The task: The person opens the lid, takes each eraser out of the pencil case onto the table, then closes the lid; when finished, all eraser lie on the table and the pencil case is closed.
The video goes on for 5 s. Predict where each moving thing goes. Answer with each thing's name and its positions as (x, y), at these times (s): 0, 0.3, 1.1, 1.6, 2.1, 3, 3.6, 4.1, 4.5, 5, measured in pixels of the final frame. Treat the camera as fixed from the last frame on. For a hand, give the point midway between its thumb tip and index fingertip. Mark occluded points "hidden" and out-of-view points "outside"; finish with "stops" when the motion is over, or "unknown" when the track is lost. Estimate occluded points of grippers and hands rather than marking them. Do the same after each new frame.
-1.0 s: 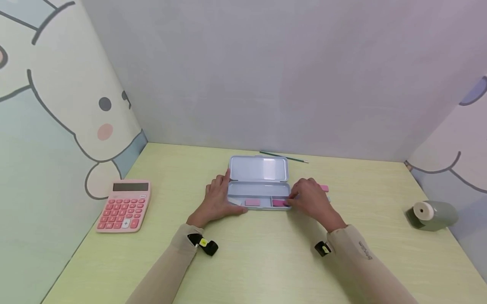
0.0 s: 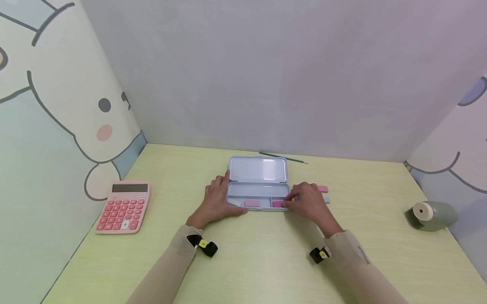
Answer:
magenta eraser: (279, 204) (279, 203) (283, 202) (305, 204) (323, 210) stops
right hand: (286, 205) (287, 205) (289, 204) (312, 207) (330, 212) (334, 215) (310, 205) (274, 204) (257, 203) (253, 204)

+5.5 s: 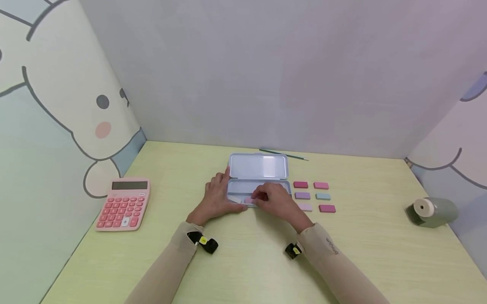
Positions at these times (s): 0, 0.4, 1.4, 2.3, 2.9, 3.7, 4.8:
light pink eraser: (250, 200) (251, 200) (272, 200) (305, 215) (306, 220) stops
right hand: (254, 203) (254, 203) (276, 202) (310, 217) (310, 222) (299, 212) (250, 199)

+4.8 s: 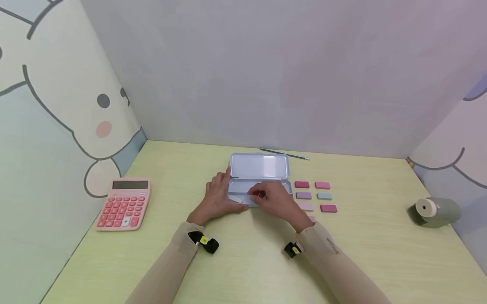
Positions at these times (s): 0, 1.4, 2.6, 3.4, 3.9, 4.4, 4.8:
white eraser: (237, 198) (234, 199) (268, 191) (304, 199) (325, 213) (331, 220) (331, 221)
right hand: (251, 198) (233, 201) (271, 196) (306, 204) (327, 217) (335, 225) (333, 227)

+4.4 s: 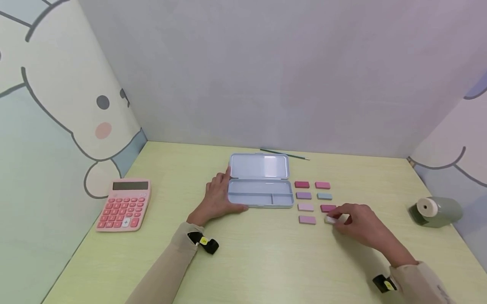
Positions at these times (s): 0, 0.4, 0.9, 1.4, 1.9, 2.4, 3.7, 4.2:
right hand: (335, 225) (333, 227) (333, 224) (310, 184) (288, 161) (282, 157) (286, 198) (285, 200)

